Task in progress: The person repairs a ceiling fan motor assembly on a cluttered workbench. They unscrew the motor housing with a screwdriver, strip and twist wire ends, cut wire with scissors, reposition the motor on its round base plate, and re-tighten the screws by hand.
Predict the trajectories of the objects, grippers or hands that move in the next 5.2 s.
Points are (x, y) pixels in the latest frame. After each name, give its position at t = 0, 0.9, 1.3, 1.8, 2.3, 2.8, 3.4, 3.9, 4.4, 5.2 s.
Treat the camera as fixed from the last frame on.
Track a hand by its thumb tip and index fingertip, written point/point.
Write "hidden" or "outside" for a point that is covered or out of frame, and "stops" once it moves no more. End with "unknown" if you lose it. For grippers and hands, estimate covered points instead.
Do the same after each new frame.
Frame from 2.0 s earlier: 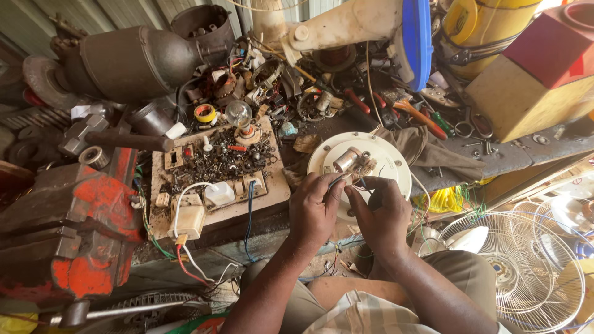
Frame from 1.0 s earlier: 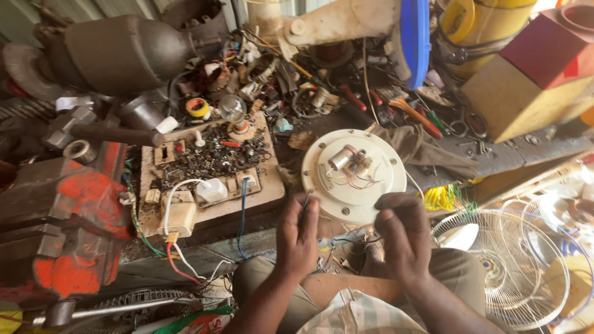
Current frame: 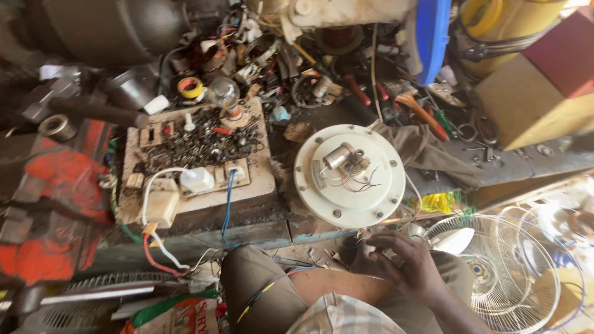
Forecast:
left hand: (249, 284)/(245, 283) (236, 287)/(233, 282) (252, 261)/(251, 248) (356, 203)/(353, 189) (348, 196)/(357, 181) (346, 198)/(353, 183) (340, 199)/(354, 183) (351, 189)/(341, 163) (349, 176)/(350, 163) (345, 188)/(346, 178)
right hand: (375, 259)/(373, 245) (390, 242)/(390, 229) (372, 193)/(377, 182) (373, 188)/(376, 180) (378, 188)/(377, 184) (380, 185)/(384, 179) (387, 199)/(374, 178) (377, 202)/(368, 187) (372, 186)/(356, 165) (376, 191)/(375, 179)

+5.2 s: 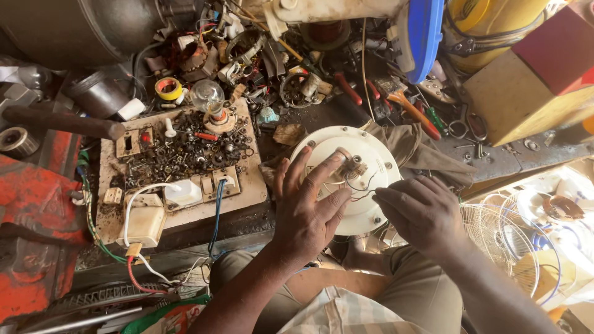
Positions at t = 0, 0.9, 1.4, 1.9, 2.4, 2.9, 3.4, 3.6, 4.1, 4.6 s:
large metal scissors: (459, 104) hidden hidden (453, 105) (516, 184) (395, 214) (372, 207) (371, 205) (372, 204) (373, 200)
thin coloured fan motor wires: (361, 191) (361, 189) (355, 191) (359, 190) (356, 191) (355, 195) (352, 194) (350, 194) (351, 194) (345, 188)
left hand: (346, 202)/(348, 192) (343, 201)/(344, 191) (348, 205)/(357, 190) (346, 207)/(349, 196) (341, 203)/(336, 194) (342, 210)/(344, 201) (340, 213)/(343, 201) (341, 211)/(343, 201) (342, 211)/(346, 201) (343, 209)/(347, 198)
right hand: (379, 204)/(378, 193) (377, 219)/(363, 199) (480, 132)/(485, 122) (457, 125)/(472, 123) (512, 216)/(497, 209) (386, 264)/(411, 220) (373, 252)/(398, 209) (372, 249)/(396, 213) (380, 220)/(400, 215) (392, 214)/(406, 209)

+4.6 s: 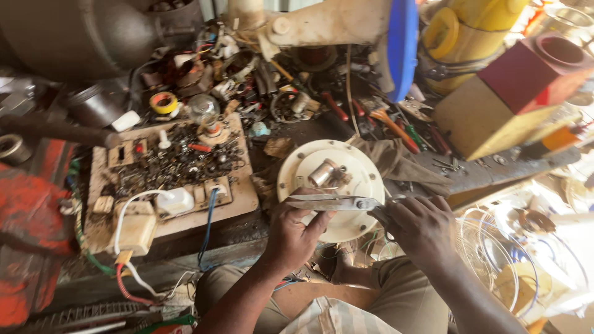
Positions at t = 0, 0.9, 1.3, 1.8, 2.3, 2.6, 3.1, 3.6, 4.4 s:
large metal scissors: (358, 203) (444, 277) (449, 254) (468, 228) (453, 221) (435, 229) (414, 242) (416, 250) (420, 258)
left hand: (331, 211)/(334, 201) (431, 287)/(435, 274) (440, 266)/(438, 253) (453, 246)/(451, 227) (444, 235)/(451, 217) (423, 244)/(434, 224) (403, 255)/(407, 237) (403, 268)/(410, 248) (407, 270)/(413, 258)
right hand: (376, 218)/(388, 213) outside/(417, 310) (447, 274)/(441, 263) (463, 247)/(466, 235) (443, 240)/(446, 237) (430, 247)/(428, 250) (412, 255)/(417, 247) (412, 262)/(411, 264) (414, 272)/(418, 269)

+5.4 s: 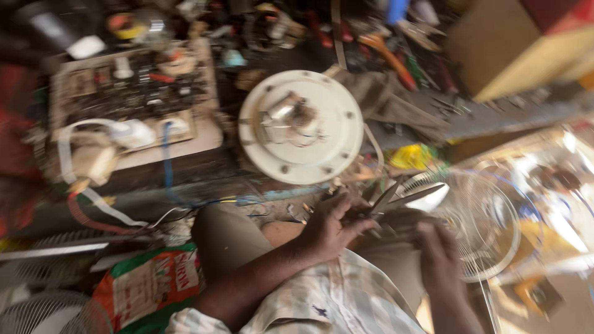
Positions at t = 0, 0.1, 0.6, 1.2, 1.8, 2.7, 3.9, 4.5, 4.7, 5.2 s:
large metal scissors: (374, 213) (374, 212) (398, 234) (409, 150) (385, 62) (371, 68) stops
thin coloured fan motor wires: (303, 137) (303, 137) (303, 137) (303, 137) (303, 137) (294, 128) (303, 127) (299, 131) (296, 130) (299, 136)
left hand: (369, 226)/(366, 210) (371, 227)/(367, 212) (375, 255)/(378, 234) (256, 126)/(256, 115) (244, 116)/(243, 109) (261, 112)/(261, 101) (272, 124)/(277, 111) (275, 132)/(271, 120) (274, 136)/(272, 123) (276, 147)/(275, 135)
right hand: (422, 225)/(414, 225) (424, 232)/(410, 227) (365, 282)/(353, 250) (386, 195)/(384, 185) (410, 73)/(408, 68) (294, 106)/(291, 98) (295, 123)/(282, 112) (290, 133)/(275, 119) (294, 141)/(267, 125) (293, 146)/(277, 133)

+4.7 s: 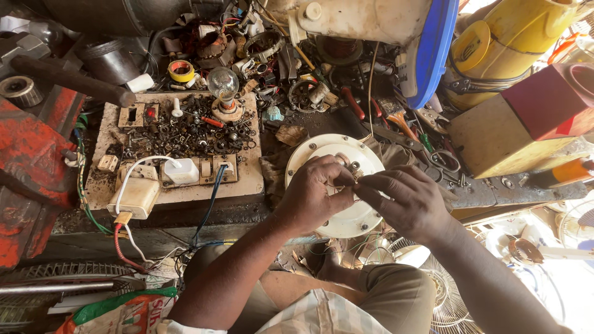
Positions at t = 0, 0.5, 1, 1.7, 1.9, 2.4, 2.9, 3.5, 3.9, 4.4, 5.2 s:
large metal scissors: (420, 148) (420, 148) (420, 148) (420, 148) (420, 148) (420, 148) (420, 148) (420, 148) (420, 148) (420, 148) (441, 141)
left hand: (353, 196)/(352, 185) (353, 205)/(350, 195) (347, 205)/(347, 201) (349, 201)/(350, 192) (352, 198)/(353, 190) (349, 195)/(351, 184) (334, 205)/(335, 191) (321, 215)/(335, 201) (334, 218)/(345, 201) (342, 217)/(347, 203) (354, 203)/(354, 195)
right hand: (374, 204)/(358, 188) (373, 208)/(365, 195) (370, 190)/(366, 203) (362, 200)/(363, 190) (365, 193)/(363, 194) (365, 196)/(357, 185) (365, 185)/(366, 181) (374, 200)/(374, 190) (362, 214)/(360, 208) (360, 221)/(361, 210) (459, 162)/(453, 153)

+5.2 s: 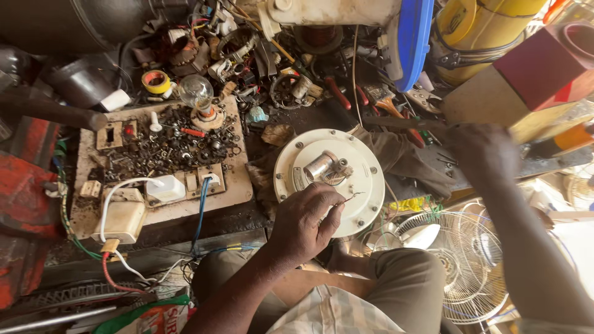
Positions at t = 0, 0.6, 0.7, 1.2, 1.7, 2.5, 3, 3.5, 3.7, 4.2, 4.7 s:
large metal scissors: (432, 125) (390, 214) (385, 211) (374, 208) (373, 207) (376, 202) (431, 128) (415, 135) stops
thin coloured fan motor wires: (347, 199) (355, 195) (356, 198) (356, 202) (355, 201) (357, 194) (354, 200) (344, 206) (337, 208) (328, 208) (332, 203)
left hand: (340, 208)/(339, 200) (345, 204)/(350, 196) (347, 210)/(354, 198) (355, 215)/(356, 201) (353, 211)/(354, 200) (352, 208)/(356, 198) (348, 212)/(342, 201) (334, 211)/(330, 200) (328, 212)/(323, 194) (324, 220)/(325, 195) (326, 222)/(326, 205)
right hand: (453, 145)/(445, 136) (385, 250)/(402, 223) (385, 253)/(397, 219) (383, 245)/(394, 213) (375, 239)/(394, 213) (395, 216)/(403, 213) (439, 143)/(446, 131) (370, 223)/(346, 205) (356, 222)/(341, 211) (344, 226)/(328, 210) (340, 221)/(341, 211)

